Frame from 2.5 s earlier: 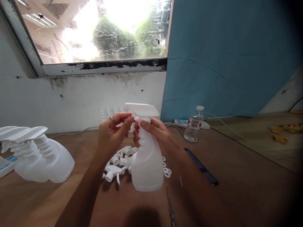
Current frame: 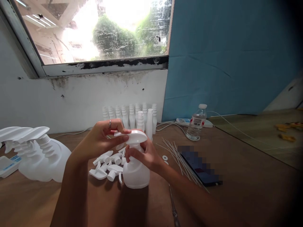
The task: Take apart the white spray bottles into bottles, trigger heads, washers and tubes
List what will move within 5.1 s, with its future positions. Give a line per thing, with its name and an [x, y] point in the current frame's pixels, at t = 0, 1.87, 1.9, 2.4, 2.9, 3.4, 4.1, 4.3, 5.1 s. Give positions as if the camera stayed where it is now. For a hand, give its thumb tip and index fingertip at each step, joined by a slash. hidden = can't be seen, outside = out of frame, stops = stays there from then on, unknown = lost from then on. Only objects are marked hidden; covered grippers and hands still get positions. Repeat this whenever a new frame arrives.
white spray bottle with trigger head: [136, 164] [137, 173] [137, 173] [99, 161] [70, 151] [72, 154] stops
left hand: [130, 135]/[124, 140] [132, 159]/[137, 143] [131, 154]/[137, 139] unknown
right hand: [131, 148]/[129, 136] [127, 160]/[120, 159] [126, 160]/[119, 158] [130, 150]/[122, 139] [165, 120]/[158, 122] [176, 116]/[170, 123] [159, 141]/[156, 143] [162, 163]/[163, 159] [156, 161]/[155, 159]

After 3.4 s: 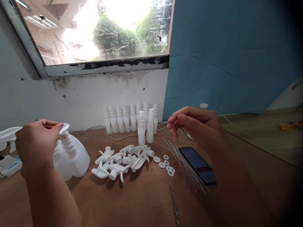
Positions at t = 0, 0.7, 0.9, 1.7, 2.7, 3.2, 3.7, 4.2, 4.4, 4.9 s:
white trigger head: [147, 151] [147, 151] [147, 151] [150, 155] [146, 186] [146, 183] [146, 187] [147, 187] [147, 187] [146, 184]
small white washer: hidden hidden hidden hidden [151, 166] [145, 175] [145, 178] stops
left hand: [63, 127]/[58, 129] [104, 123]/[101, 124] [145, 147]/[145, 142] [150, 157]/[154, 153] [147, 186]/[147, 177] [148, 183]/[146, 174] [146, 185]/[146, 182] [146, 184]/[147, 182] [146, 183]/[147, 183] [146, 184]/[142, 174]
right hand: [177, 116]/[171, 122] [160, 141]/[157, 142] [164, 162]/[164, 159] [157, 161]/[156, 159] [151, 170]/[150, 166] [148, 182]/[146, 174] [148, 183]/[146, 180] [149, 183]/[143, 180] [150, 181]/[142, 180] [149, 182]/[146, 180]

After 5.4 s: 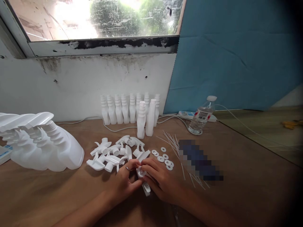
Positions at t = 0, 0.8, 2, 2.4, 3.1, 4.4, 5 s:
white trigger head: [144, 182] [144, 180] [144, 180] [145, 181] [146, 182] [161, 168] [204, 134]
white plastic bottle body: [141, 120] [141, 120] [141, 120] [141, 120] [141, 120] [141, 120] [124, 104]
thin white dip tube: hidden hidden [166, 159] [166, 161] [163, 157] [147, 140] [133, 115]
left hand: [142, 179]/[140, 166] [144, 179]/[141, 169] [144, 180]/[145, 168] [145, 180]/[147, 169] [149, 179]/[150, 171] [138, 142]/[139, 144] [122, 116]/[120, 108]
right hand: [146, 177]/[140, 172] [178, 150]/[176, 150] [152, 165]/[148, 165] [152, 167]/[148, 169] [148, 166]/[146, 174] [154, 167]/[152, 153] [186, 142]/[191, 132]

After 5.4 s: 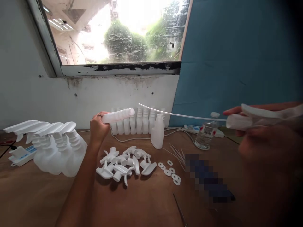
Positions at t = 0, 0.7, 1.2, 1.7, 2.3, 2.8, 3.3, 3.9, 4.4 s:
white trigger head: [211, 140] [227, 121] [188, 123] [161, 133] [156, 134] [155, 137] [156, 138] stops
white plastic bottle body: [117, 116] [134, 124] [158, 145] [157, 165] [159, 167] [156, 168] stops
thin white dip tube: [155, 127] [177, 125] hidden hidden hidden hidden hidden hidden hidden
left hand: [105, 123]/[109, 115] [116, 129]/[125, 120] [141, 155]/[146, 148] [154, 179]/[157, 163] [151, 139]/[154, 127] [152, 136]/[151, 134] [152, 136]/[152, 135] [151, 138]/[150, 137] [151, 138]/[149, 138]

